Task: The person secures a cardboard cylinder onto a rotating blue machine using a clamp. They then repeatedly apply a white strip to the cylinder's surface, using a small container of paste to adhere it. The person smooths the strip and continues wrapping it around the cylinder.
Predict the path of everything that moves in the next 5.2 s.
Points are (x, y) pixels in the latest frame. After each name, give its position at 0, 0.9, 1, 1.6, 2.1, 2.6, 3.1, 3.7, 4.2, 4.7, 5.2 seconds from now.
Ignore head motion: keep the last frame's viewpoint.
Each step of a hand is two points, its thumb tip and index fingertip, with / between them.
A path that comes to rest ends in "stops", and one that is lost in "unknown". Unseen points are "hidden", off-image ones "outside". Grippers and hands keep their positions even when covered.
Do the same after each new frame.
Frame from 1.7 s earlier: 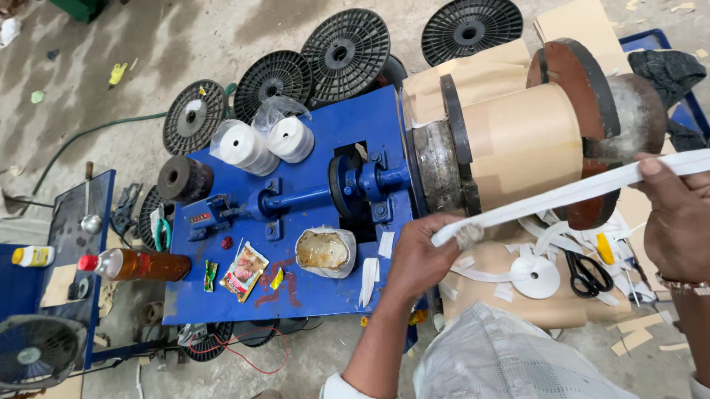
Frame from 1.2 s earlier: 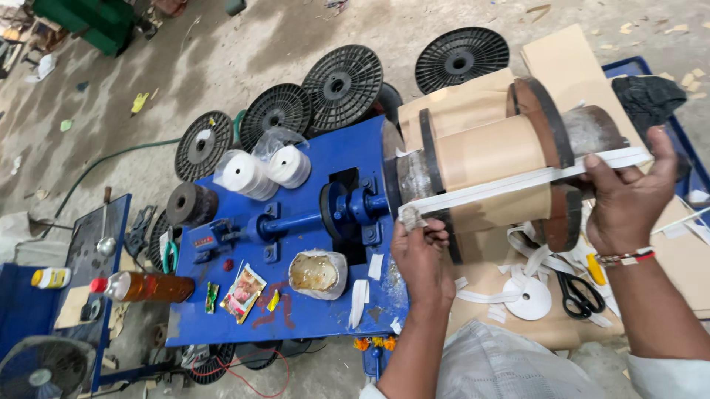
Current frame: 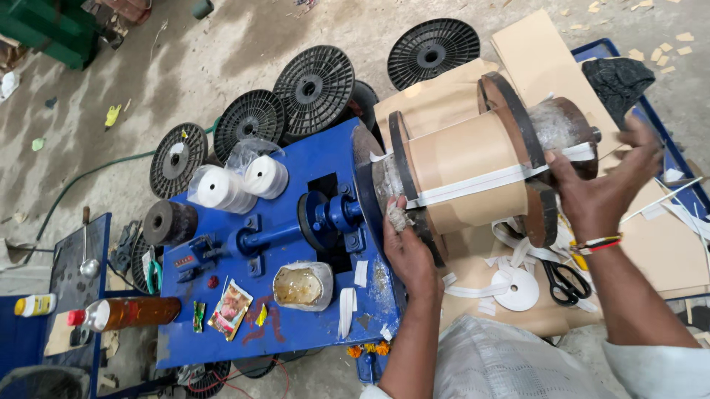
cardboard cylinder on flanged winding drum: (466, 173) (466, 173) (466, 173) (471, 177) (462, 166) (454, 157) (447, 148) (462, 183) (481, 166) (471, 170) (477, 171)
left hand: (401, 216)/(396, 196) (451, 244)/(393, 207) (446, 250)/(390, 208) (403, 271)/(374, 245) (417, 265)/(398, 238) (421, 258)/(401, 235) (421, 268)/(396, 241) (401, 269)/(381, 244) (417, 268)/(402, 247) (413, 267)/(404, 251) (415, 268)/(407, 254)
right hand: (560, 158)/(626, 129) (471, 228)/(475, 181) (491, 215)/(517, 176) (543, 212)/(577, 191) (322, 320)/(310, 277) (299, 310)/(286, 281) (289, 320)/(295, 292) (284, 334)/(284, 304) (415, 289)/(418, 250) (501, 205)/(529, 168) (466, 218)/(465, 182)

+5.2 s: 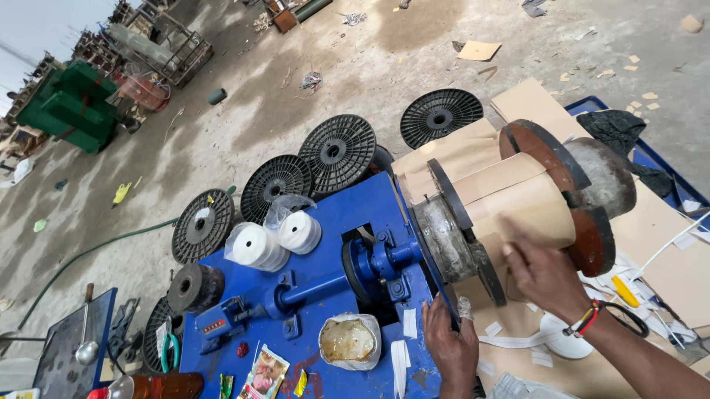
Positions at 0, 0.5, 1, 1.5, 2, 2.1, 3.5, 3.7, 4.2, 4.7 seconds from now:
cardboard cylinder on flanged winding drum: (513, 207) (513, 207) (508, 211) (504, 208) (519, 196) stops
white fabric strip: hidden hidden hidden hidden hidden hidden (539, 264) (536, 265) (583, 285) (611, 321)
left hand: (462, 311)/(452, 296) (460, 315)/(450, 297) (452, 307)/(440, 292) (454, 303)/(440, 290) (465, 299)/(444, 280) (464, 301)/(443, 279) (466, 297)/(453, 280) (468, 295)/(454, 282) (486, 311)/(462, 297) (565, 341)/(576, 341)
right hand: (512, 253)/(503, 218) (502, 268)/(485, 228) (599, 217)/(590, 183) (595, 211)/(588, 178) (515, 253)/(510, 223) (476, 272)/(467, 242) (540, 289)/(540, 271) (536, 284)/(540, 269) (608, 297)/(600, 292) (638, 328)/(624, 313)

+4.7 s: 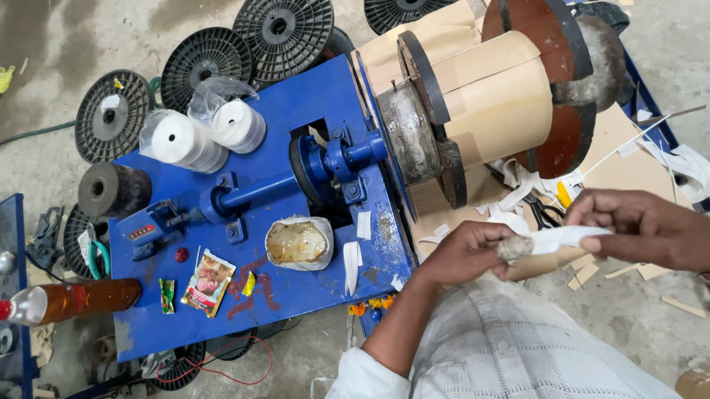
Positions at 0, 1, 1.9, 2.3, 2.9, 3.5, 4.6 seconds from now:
cardboard cylinder on flanged winding drum: (490, 100) (490, 100) (490, 100) (490, 100) (490, 100) (510, 109) hidden
white fabric strip: (560, 237) (521, 121) (518, 118) (516, 116) (517, 123) (522, 105) hidden
left hand: (516, 257)/(525, 257) (431, 171)/(430, 153) (433, 167)/(425, 147) (440, 176)/(406, 152) (483, 196)/(422, 160) (441, 223)/(410, 197) (442, 212)/(417, 184)
right hand: (583, 242)/(572, 229) (593, 95)/(633, 76) (584, 94)/(633, 81) (610, 93)/(652, 69) (525, 153)/(541, 108) (590, 125)/(643, 94) (331, 275)/(331, 243)

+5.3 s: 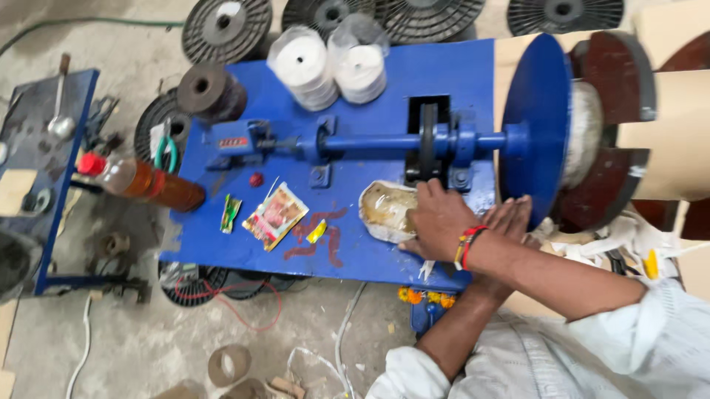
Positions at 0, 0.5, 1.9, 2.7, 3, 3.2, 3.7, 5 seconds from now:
cardboard cylinder on flanged winding drum: (671, 150) (662, 143) (650, 146) (641, 146) (647, 147) (654, 150) (671, 148) (703, 137)
left hand: (538, 242)/(525, 201) (522, 246)/(514, 212) (518, 242)/(511, 217) (512, 242)/(507, 215) (514, 242)/(510, 211) (517, 244)/(515, 213) (522, 247)/(520, 212) (523, 263)/(523, 235)
right hand: (406, 250)/(423, 225) (496, 269)/(489, 234) (662, 191)/(669, 146) outside outside outside (564, 194)/(583, 152) (618, 281)/(617, 259)

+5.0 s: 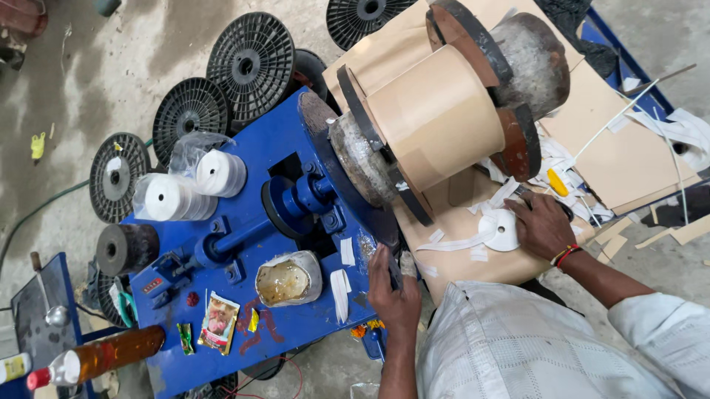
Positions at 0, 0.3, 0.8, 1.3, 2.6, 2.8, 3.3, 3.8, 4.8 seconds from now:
cardboard cylinder on flanged winding drum: (435, 117) (435, 117) (435, 117) (435, 117) (435, 117) (435, 117) (435, 117) (435, 117) (410, 127)
white fabric strip: (505, 194) (505, 194) (525, 188) (548, 204) (459, 122) (463, 120) (465, 118) (439, 136) (318, 215)
left hand: (399, 271)/(384, 250) (404, 298)/(385, 277) (440, 301)/(430, 276) (528, 263)/(533, 213) (381, 189)/(372, 168) (380, 188)/(370, 166) (375, 187)/(370, 165) (404, 205)/(361, 183) (438, 227)/(387, 214)
right hand: (517, 220)/(505, 202) (521, 209)/(510, 192) (554, 182)/(559, 179) (566, 215)/(579, 176) (523, 85)/(572, 47) (527, 83)/(573, 44) (521, 82)/(568, 44) (552, 97)/(602, 51) (425, 217)/(434, 180)

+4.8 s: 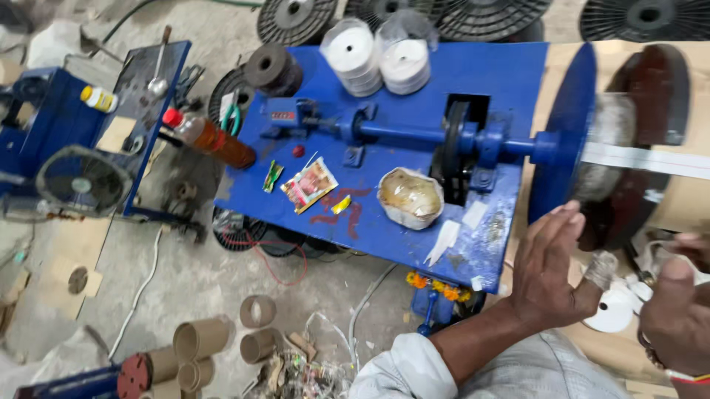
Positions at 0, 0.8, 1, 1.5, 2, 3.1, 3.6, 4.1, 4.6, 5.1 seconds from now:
cardboard cylinder on flanged winding drum: (682, 155) (705, 164) (709, 166) outside (706, 164) outside (703, 176) (693, 178) stops
left hand: (606, 265)/(572, 216) (538, 255)/(531, 251) (541, 255)/(535, 254) (545, 257)/(533, 223) (523, 259)/(533, 242) (541, 238)/(536, 207) (546, 247)/(536, 214) (537, 241)/(533, 219) (537, 243)/(534, 213) (531, 242)/(525, 204)
right hand: (632, 246)/(676, 220) (437, 239)/(453, 214) (428, 236)/(447, 220) (435, 248)/(443, 232) (529, 274)/(533, 250) (646, 267)/(668, 231) (626, 245)/(668, 214) (618, 235)/(669, 197) (618, 238)/(621, 207) (625, 244)/(633, 210)

